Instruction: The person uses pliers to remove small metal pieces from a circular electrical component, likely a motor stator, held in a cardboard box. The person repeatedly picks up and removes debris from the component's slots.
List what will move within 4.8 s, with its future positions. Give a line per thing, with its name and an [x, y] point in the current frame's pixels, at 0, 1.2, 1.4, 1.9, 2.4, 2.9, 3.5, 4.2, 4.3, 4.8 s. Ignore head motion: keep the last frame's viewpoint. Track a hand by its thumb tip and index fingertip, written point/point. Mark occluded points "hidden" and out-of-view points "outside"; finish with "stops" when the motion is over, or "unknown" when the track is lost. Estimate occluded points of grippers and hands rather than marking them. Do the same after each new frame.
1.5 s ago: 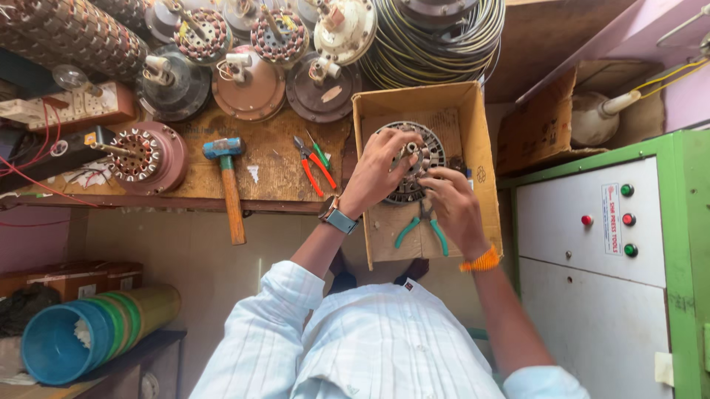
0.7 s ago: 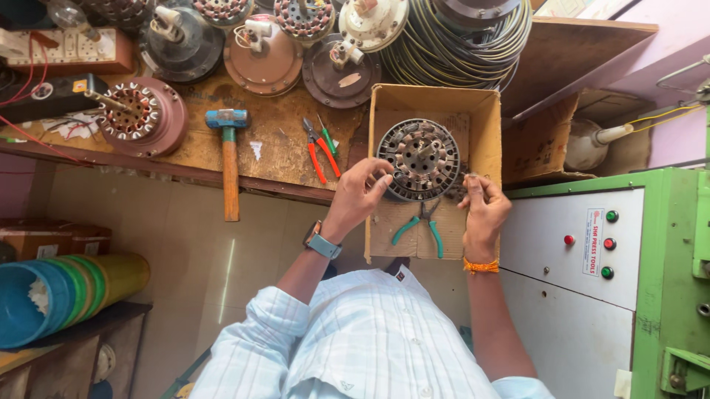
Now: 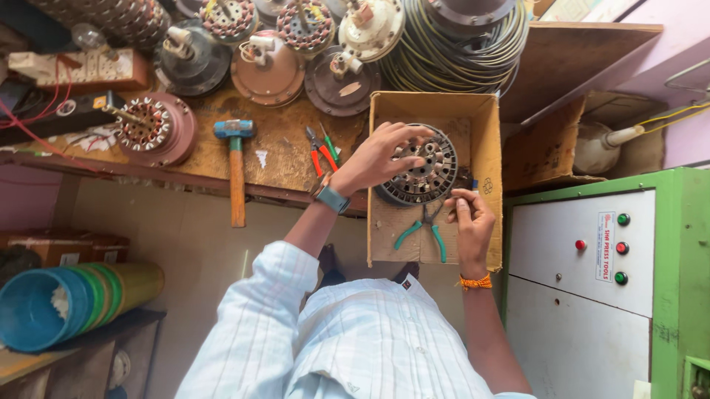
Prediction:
left hand: [420, 163]/[426, 140] [406, 183]/[411, 151] [404, 189]/[414, 147] [392, 163]/[392, 155] [363, 191]/[377, 197] [364, 187]/[371, 191] [366, 169]/[369, 169] [352, 189]/[357, 192] [357, 187]/[361, 190] [419, 195]/[421, 171]
right hand: [459, 199]/[452, 193] [417, 199]/[421, 190] [440, 181]/[443, 174] [461, 190]/[463, 180] [421, 199]/[425, 198] [459, 189]/[456, 182] [446, 174]/[451, 163] [434, 167]/[423, 156] [432, 162]/[419, 150] [470, 172]/[464, 171]

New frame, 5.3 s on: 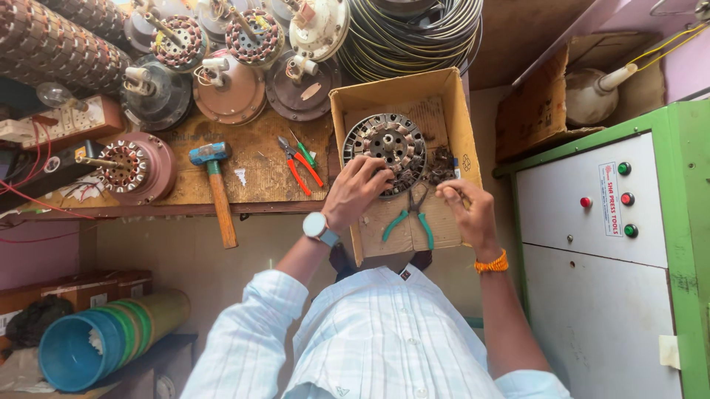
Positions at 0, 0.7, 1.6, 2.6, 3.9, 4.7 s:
small metal winding piece: hidden hidden [453, 157] [451, 136] [446, 146] hidden
left hand: [389, 185]/[388, 173] [437, 171]/[440, 149] [357, 214]/[360, 214] [352, 214]/[361, 214] [372, 172]/[369, 150] [345, 190]/[336, 179]
right hand: [446, 189]/[441, 188] [447, 182]/[445, 174] [454, 164]/[456, 158] [452, 140]/[452, 136] [446, 152]/[451, 126] [426, 219]/[434, 202]

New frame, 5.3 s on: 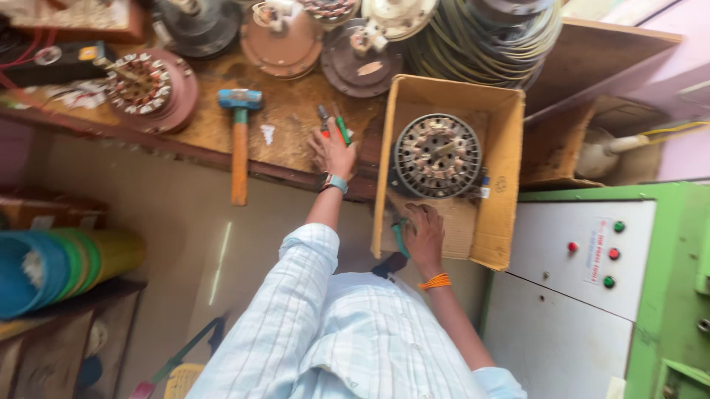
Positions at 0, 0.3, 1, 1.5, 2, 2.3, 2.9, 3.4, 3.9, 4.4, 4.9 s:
red-handled cutting pliers: [326, 131] [331, 137] [450, 199] [440, 209] [441, 201] [437, 196] [431, 194] [429, 192] [426, 201] [422, 211] [444, 184]
left hand: [350, 143]/[330, 118] [337, 143]/[315, 117] [429, 209]/[432, 189] [415, 185]/[414, 157] [438, 113]/[441, 113] [437, 118]/[445, 119] [436, 115]/[444, 118] [394, 228]/[383, 235] [368, 196]/[376, 192] [374, 187]/[378, 186] [365, 187]/[369, 186]
right hand: [411, 223]/[413, 210] [437, 239]/[433, 233] [443, 209]/[439, 194] [453, 223]/[442, 214] [456, 216]/[443, 213] [451, 209]/[445, 203] [445, 209]/[443, 193] [435, 217]/[441, 197] [421, 211]/[394, 202] [424, 214]/[396, 206] [443, 201]/[410, 191]

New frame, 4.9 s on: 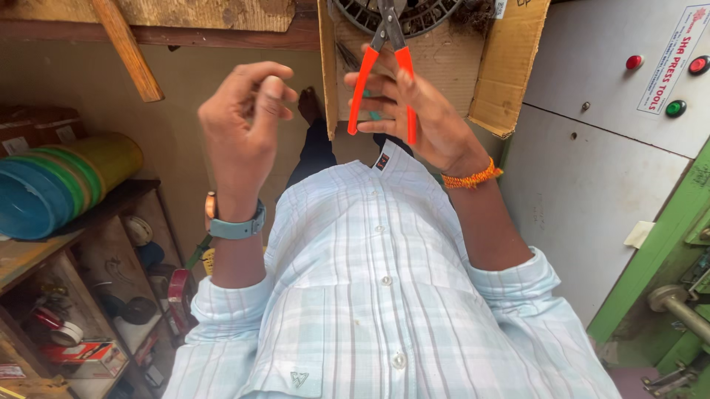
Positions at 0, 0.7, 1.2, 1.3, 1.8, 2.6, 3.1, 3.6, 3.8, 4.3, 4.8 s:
circular motor stator with shaft: [394, 7] [394, 7] [394, 7] [394, 7] outside outside outside outside outside outside outside
red-handled cutting pliers: [386, 64] [379, 38] [373, 65] [375, 59] [363, 67] [347, 43] [364, 42] [376, 51] [391, 59] [451, 80] [394, 77]
left hand: [276, 78]/[286, 73] [359, 111]/[356, 102] [350, 113]/[337, 119] [342, 64]/[334, 81] outside outside outside outside outside [428, 89]/[438, 120] [344, 47]/[341, 31]
right hand: [410, 74]/[367, 58] [415, 62]/[392, 29] [377, 67]/[341, 84] [378, 67]/[347, 78] [363, 66]/[332, 65] [357, 46]/[322, 32] [349, 52]/[336, 41] [367, 35]/[357, 35] [391, 21]/[380, 24] [471, 92]/[470, 71] [425, 82]/[412, 68]

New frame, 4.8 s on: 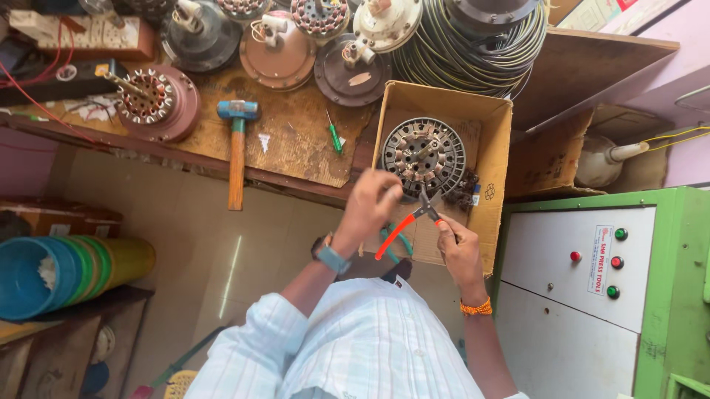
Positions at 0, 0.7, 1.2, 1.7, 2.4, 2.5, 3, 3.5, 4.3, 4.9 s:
red-handled cutting pliers: [419, 217] [414, 212] [410, 206] [414, 211] [413, 215] [409, 213] [453, 240] [466, 225] [420, 208] [419, 206]
left hand: [398, 190]/[397, 182] [418, 124]/[423, 107] [414, 123]/[425, 124] [385, 239]/[383, 239] [379, 189]/[377, 197] [380, 182]/[379, 184] [423, 169]/[424, 141] [438, 158]/[437, 133] [398, 199]/[391, 197] [451, 117]/[441, 125]
right hand: [440, 223]/[431, 214] [432, 218]/[446, 217] [428, 215]/[432, 202] [428, 229]/[437, 198] [398, 219]/[400, 230] [397, 222]/[400, 232] [444, 246]/[441, 241] [473, 232]/[458, 228] [440, 219]/[437, 207] [437, 216]/[444, 212]

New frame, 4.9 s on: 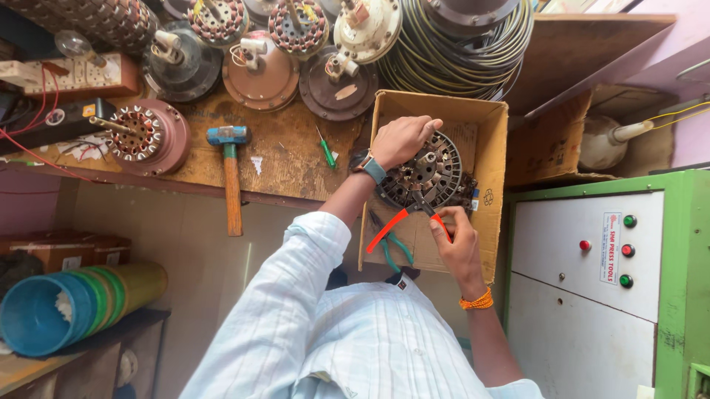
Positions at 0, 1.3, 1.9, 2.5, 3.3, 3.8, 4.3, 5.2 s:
circular motor stator with shaft: [420, 170] [411, 162] [411, 162] [411, 162] [415, 168] [415, 173] [401, 170] [401, 170]
red-handled cutting pliers: [415, 215] [414, 218] [399, 220] [428, 221] [424, 217] [418, 216] [401, 212] [405, 219]
left hand: [439, 124]/[430, 131] [403, 253]/[393, 265] [375, 236]/[377, 230] [404, 227]/[403, 221] [382, 163]/[373, 151] [417, 131]/[428, 133] [386, 116]/[390, 111] [390, 247]/[387, 246]
right hand: [433, 224]/[441, 219] [424, 220]/[402, 217] [392, 225]/[387, 229] [432, 221]/[423, 225] [454, 226]/[444, 213] [441, 219]/[447, 205] [427, 216]/[418, 203] [407, 225]/[393, 228]

